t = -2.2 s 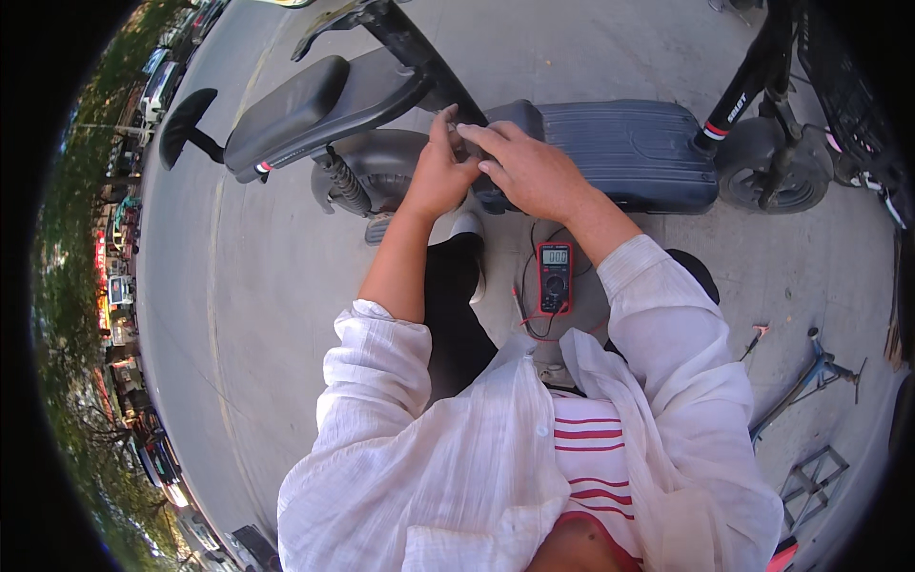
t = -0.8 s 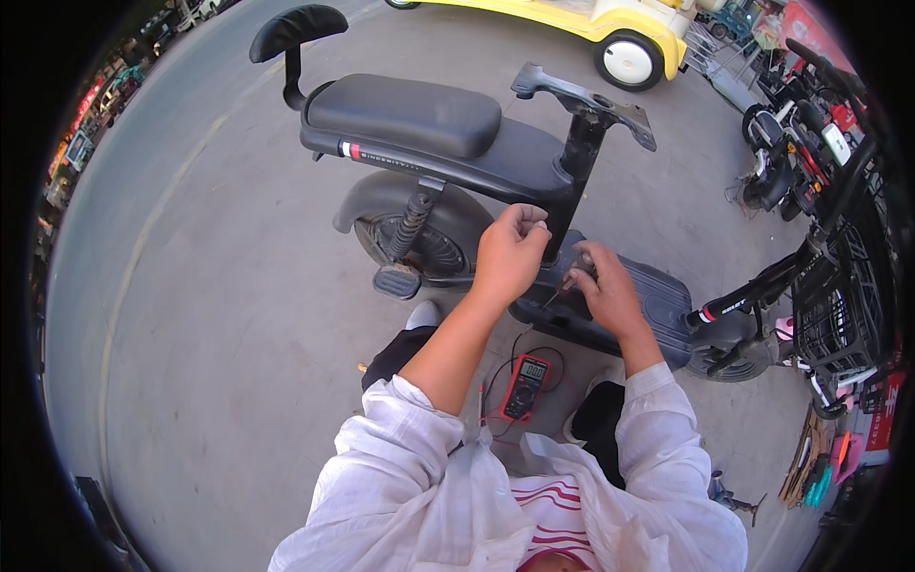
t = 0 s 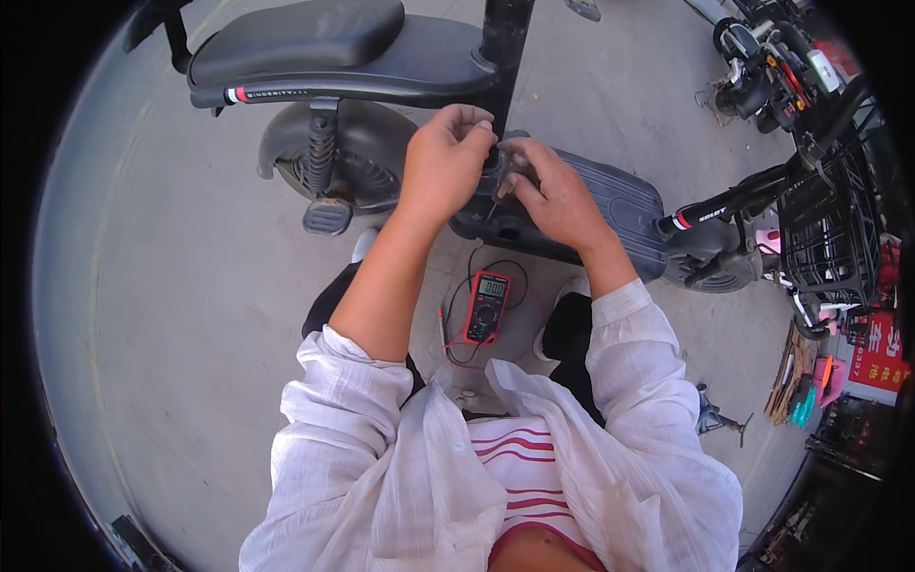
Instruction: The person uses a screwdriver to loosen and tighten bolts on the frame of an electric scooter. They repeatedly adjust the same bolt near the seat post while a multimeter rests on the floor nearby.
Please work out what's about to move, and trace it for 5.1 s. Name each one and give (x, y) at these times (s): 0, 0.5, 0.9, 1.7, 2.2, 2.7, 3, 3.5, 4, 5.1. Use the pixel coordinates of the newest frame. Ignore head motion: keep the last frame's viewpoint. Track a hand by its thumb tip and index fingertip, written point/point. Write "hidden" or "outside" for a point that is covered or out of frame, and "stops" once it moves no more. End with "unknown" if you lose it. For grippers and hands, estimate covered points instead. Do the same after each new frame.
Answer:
left hand: (483, 126)/(485, 118) (443, 98)/(454, 96) (443, 98)/(454, 96) (446, 99)/(457, 97) (443, 99)/(454, 97) (441, 99)/(453, 96) (439, 97)/(451, 93) (433, 97)/(445, 93) unknown

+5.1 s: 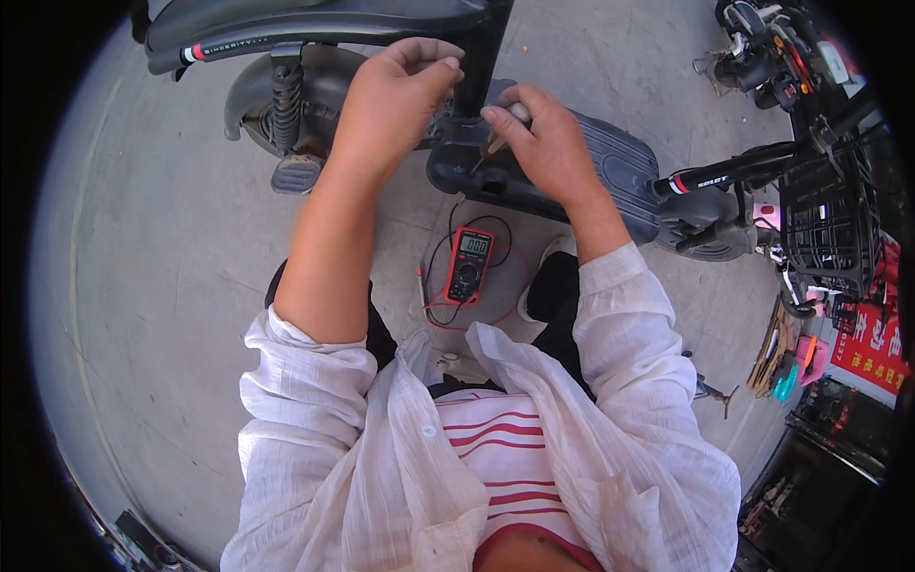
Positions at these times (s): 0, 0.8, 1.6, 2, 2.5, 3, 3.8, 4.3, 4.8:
left hand: (452, 61)/(458, 55) (504, 101)/(494, 100) (513, 86)/(512, 104) (448, 77)/(443, 69) (439, 101)/(421, 87) (447, 101)/(424, 90) (453, 102)/(425, 95) stops
right hand: (490, 113)/(502, 109) (506, 98)/(496, 115) (503, 95)/(489, 117) (491, 127)/(487, 104) (488, 125)/(507, 99) (492, 121)/(510, 105) (483, 134)/(494, 110) (484, 130)/(492, 109) (479, 122)/(508, 102)

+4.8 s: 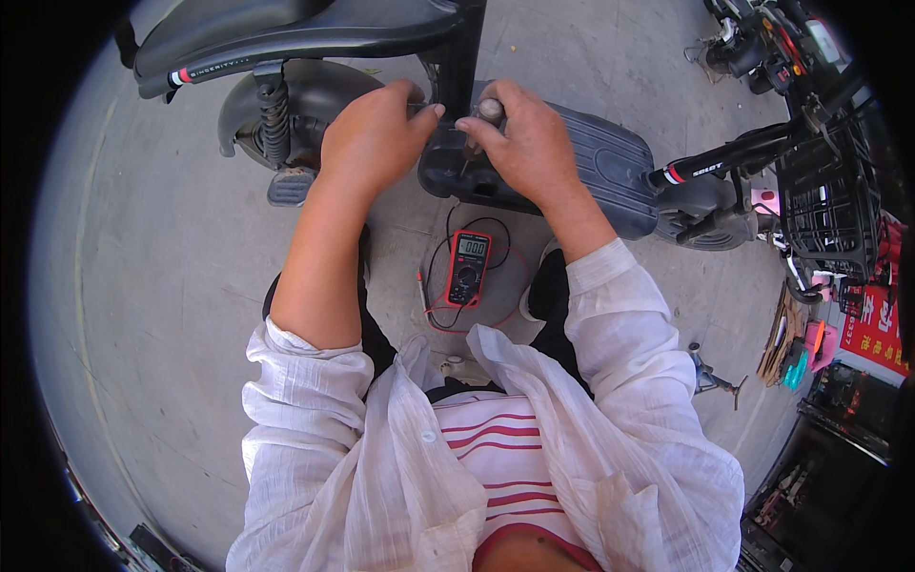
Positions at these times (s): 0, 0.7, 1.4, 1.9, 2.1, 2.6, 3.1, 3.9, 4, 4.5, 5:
left hand: (437, 109)/(410, 105) (438, 111)/(412, 105) (456, 146)/(466, 95) (465, 127)/(474, 100) (468, 122)/(463, 99) (476, 137)/(468, 100) (484, 134)/(460, 106) (478, 133)/(479, 87) (476, 132)/(475, 88) (480, 131)/(470, 98) (484, 129)/(462, 104)
right hand: (461, 125)/(489, 103) (458, 131)/(480, 105) (468, 137)/(479, 106) (488, 141)/(501, 130) (489, 139)/(499, 136) (486, 140)/(483, 104) (496, 132)/(484, 96) (489, 136)/(478, 92) (489, 137)/(483, 89) (489, 137)/(479, 89) (490, 141)/(477, 94)

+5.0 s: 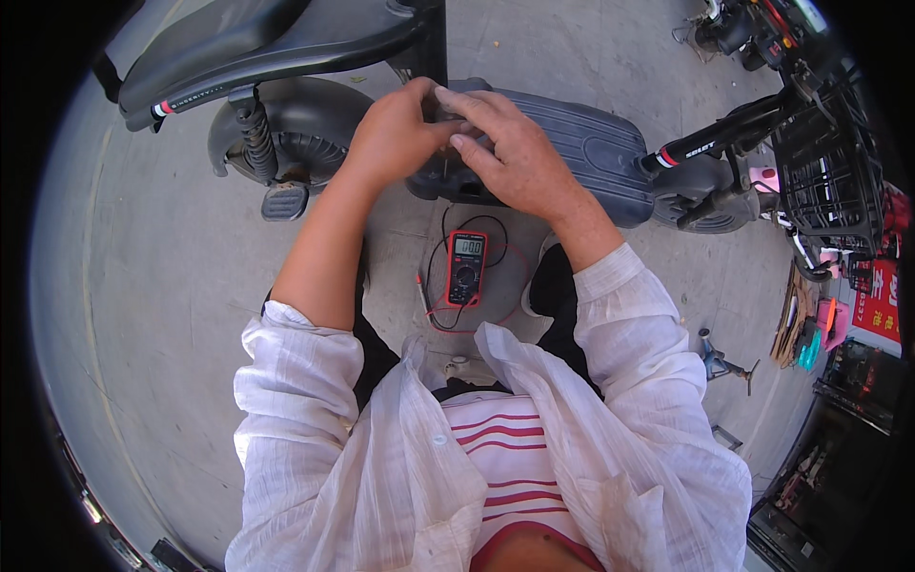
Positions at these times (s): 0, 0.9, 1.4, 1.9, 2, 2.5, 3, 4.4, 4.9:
left hand: (458, 129)/(436, 106) (463, 130)/(451, 103) (457, 126)/(438, 90) (459, 136)/(439, 106) (445, 140)/(430, 105) (337, 52)/(344, 49) (345, 54)/(356, 52) (359, 58)/(371, 60) (360, 58)/(372, 58)
right hand: (461, 140)/(444, 95) (461, 139)/(443, 90) (459, 143)/(438, 94) (441, 121)/(455, 96) (435, 121)/(451, 101) (436, 115)/(443, 101) (436, 116)/(460, 96) (438, 125)/(457, 98) (445, 112)/(473, 100)

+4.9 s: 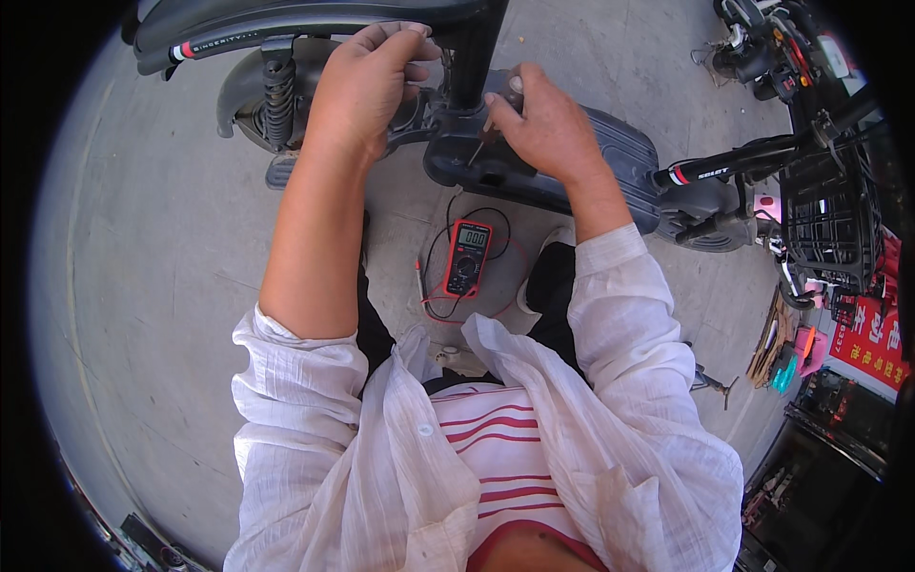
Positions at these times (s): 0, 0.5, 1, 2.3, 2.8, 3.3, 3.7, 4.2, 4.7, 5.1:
screwdriver with a metal-capped handle: (496, 117) (496, 120) (504, 98) (499, 97) (505, 98) (501, 94) (505, 94) (498, 93) (501, 95) (504, 99)
left hand: (421, 29)/(428, 31) (422, 29)/(427, 31) (511, 85)/(506, 90) (499, 110)/(501, 77) (516, 107)/(488, 90) (498, 101)/(490, 82) (509, 106)/(494, 86) stops
right hand: (489, 100)/(516, 93) (487, 99)/(507, 92) (488, 104)/(516, 98) (490, 112)/(500, 70) (499, 117)/(508, 92) (489, 107)/(497, 83) (494, 112)/(499, 88) (491, 110)/(491, 88) (488, 112)/(496, 85) (492, 115)/(501, 83)

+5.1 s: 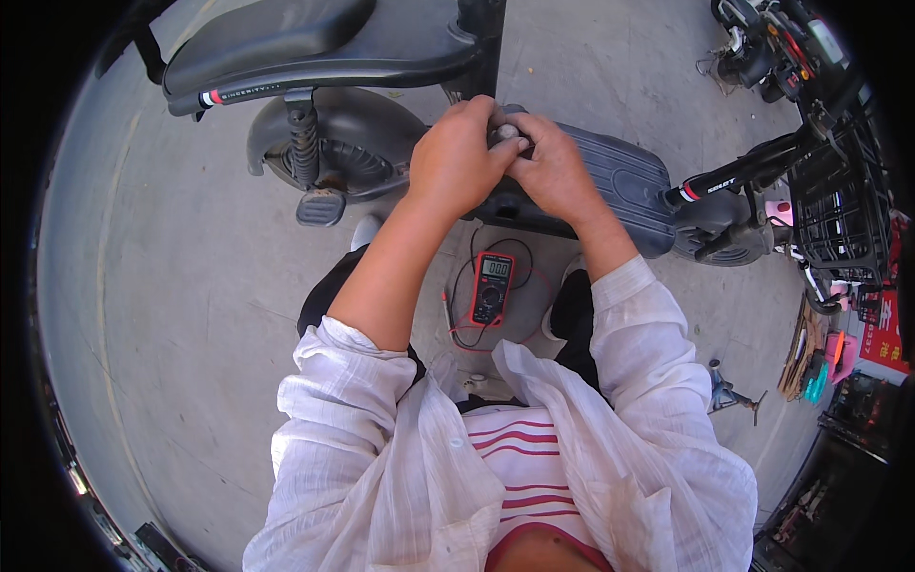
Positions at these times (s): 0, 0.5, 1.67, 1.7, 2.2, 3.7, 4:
right hand: (497, 152)/(503, 121) (499, 154)/(506, 122) (491, 154)/(502, 126) (492, 154)/(503, 123) (488, 157)/(499, 137) stops

